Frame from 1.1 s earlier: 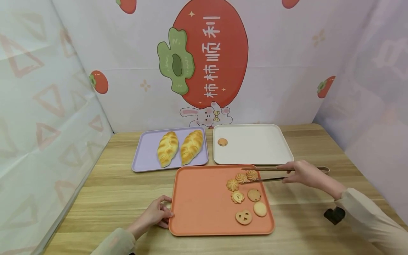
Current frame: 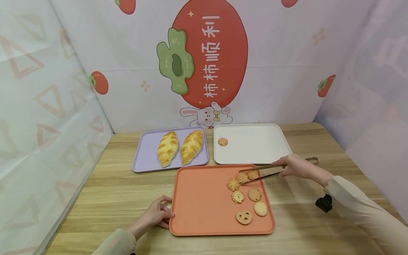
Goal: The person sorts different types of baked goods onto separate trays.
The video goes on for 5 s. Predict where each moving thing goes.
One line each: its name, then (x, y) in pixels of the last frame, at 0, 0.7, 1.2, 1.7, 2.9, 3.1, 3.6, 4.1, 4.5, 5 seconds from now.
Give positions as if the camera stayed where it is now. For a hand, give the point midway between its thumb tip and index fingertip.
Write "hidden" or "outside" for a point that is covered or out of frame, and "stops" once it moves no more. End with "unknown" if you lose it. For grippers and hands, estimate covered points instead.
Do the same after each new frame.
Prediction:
metal tongs: (279, 168) (279, 168) (283, 166) (281, 162) (276, 150) (275, 149) (273, 147) stops
swirl butter cookie: (242, 177) (241, 177) (243, 172) (241, 166) (240, 148) (240, 146) (239, 144) stops
right hand: (277, 172) (278, 171) (280, 168) (279, 164) (273, 152) (272, 151) (269, 148) stops

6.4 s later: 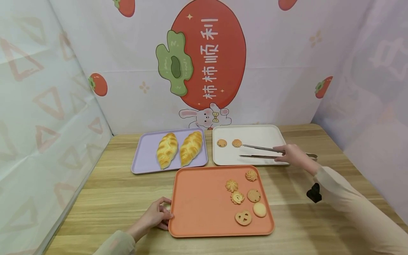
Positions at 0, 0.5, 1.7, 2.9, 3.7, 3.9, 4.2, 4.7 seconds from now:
metal tongs: (279, 154) (284, 160) (292, 169) (292, 170) (292, 169) (293, 168) (293, 165) (294, 161)
swirl butter cookie: (251, 175) (251, 175) (251, 175) (251, 175) (252, 172) (251, 170) (252, 167) (253, 160)
right hand: (276, 155) (280, 162) (287, 171) (287, 173) (289, 171) (290, 170) (290, 168) (291, 162)

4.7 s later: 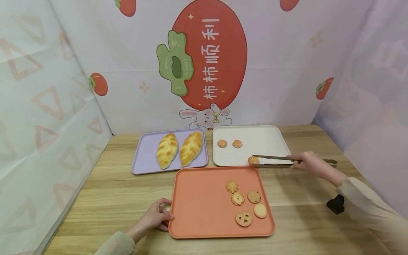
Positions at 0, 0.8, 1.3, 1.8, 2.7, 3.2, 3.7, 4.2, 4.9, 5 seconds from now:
metal tongs: (295, 162) (294, 155) (293, 152) (291, 150) (290, 149) (291, 150) (292, 152) (294, 157) (294, 167) (294, 169)
swirl butter cookie: (254, 161) (256, 151) (256, 145) stops
right hand: (291, 163) (289, 156) (288, 153) (287, 151) (286, 150) (286, 150) (288, 152) (289, 157) (288, 169) (289, 171)

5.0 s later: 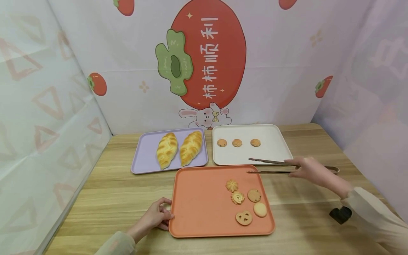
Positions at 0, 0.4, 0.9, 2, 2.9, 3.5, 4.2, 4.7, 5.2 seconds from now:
metal tongs: (294, 168) (295, 176) (297, 183) (300, 190) (301, 186) (303, 176) (307, 162) (309, 157) (309, 154)
round chocolate chip cookie: (254, 196) (254, 196) (254, 196) (254, 194) (255, 189) (257, 176) (263, 159) (266, 152) (269, 147)
right hand: (288, 170) (289, 179) (291, 186) (294, 195) (295, 189) (297, 179) (302, 164) (303, 158) (303, 154)

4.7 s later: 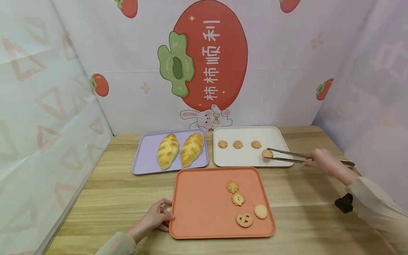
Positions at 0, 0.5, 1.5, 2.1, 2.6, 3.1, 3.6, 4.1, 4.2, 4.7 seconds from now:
metal tongs: (310, 159) (310, 156) (312, 154) (312, 154) (312, 156) (309, 157) (302, 159) (292, 162) (289, 164) (280, 174)
round chocolate chip cookie: (267, 154) (270, 149) (275, 145) stops
right hand: (304, 160) (304, 156) (307, 154) (306, 155) (306, 157) (302, 158) (295, 160) (286, 164) (283, 166) (274, 176)

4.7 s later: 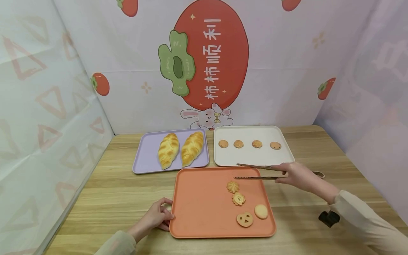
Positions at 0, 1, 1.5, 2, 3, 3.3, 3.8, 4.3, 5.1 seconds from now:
metal tongs: (280, 174) (275, 183) (274, 186) (273, 185) (271, 174) (270, 167) (267, 157) (264, 154) (256, 152)
flower-shaped cookie: (233, 187) (233, 187) (233, 186) (232, 184) (231, 172) (232, 164) (231, 154) (230, 152) (224, 149)
right hand: (275, 176) (269, 185) (268, 189) (268, 187) (266, 177) (265, 169) (262, 159) (259, 157) (251, 154)

